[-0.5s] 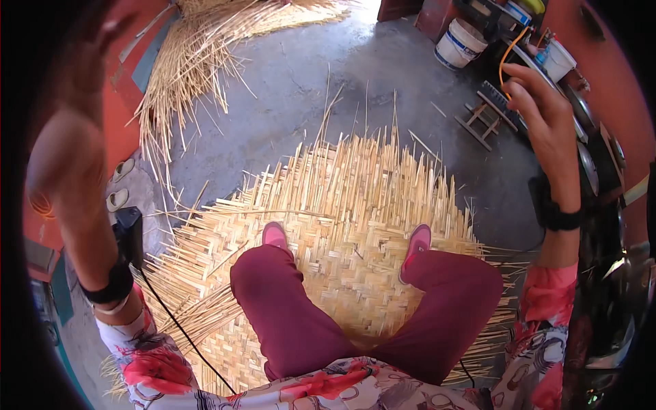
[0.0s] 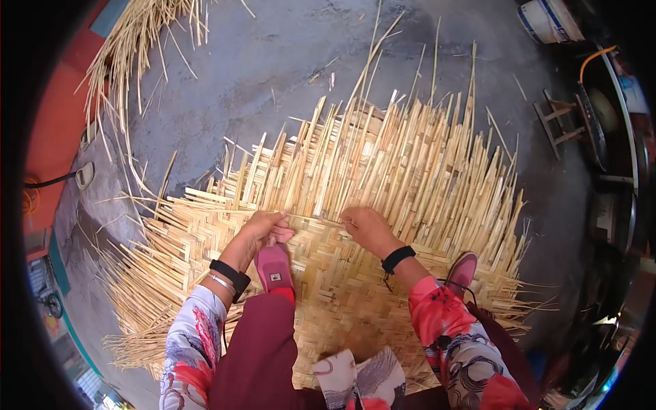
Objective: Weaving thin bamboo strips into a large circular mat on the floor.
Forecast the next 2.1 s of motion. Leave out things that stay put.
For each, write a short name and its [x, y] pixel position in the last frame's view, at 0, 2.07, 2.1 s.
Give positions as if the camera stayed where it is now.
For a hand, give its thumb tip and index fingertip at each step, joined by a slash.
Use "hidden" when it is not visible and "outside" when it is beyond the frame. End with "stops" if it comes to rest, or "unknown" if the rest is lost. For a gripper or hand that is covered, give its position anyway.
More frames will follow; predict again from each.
long thin bamboo strip: [241, 209] [190, 165] [186, 164]
left hand: [279, 208]/[282, 221] [181, 170]/[183, 173] [179, 169]/[181, 171]
right hand: [344, 221]/[345, 219] [326, 227]/[330, 223] [322, 224]/[325, 217]

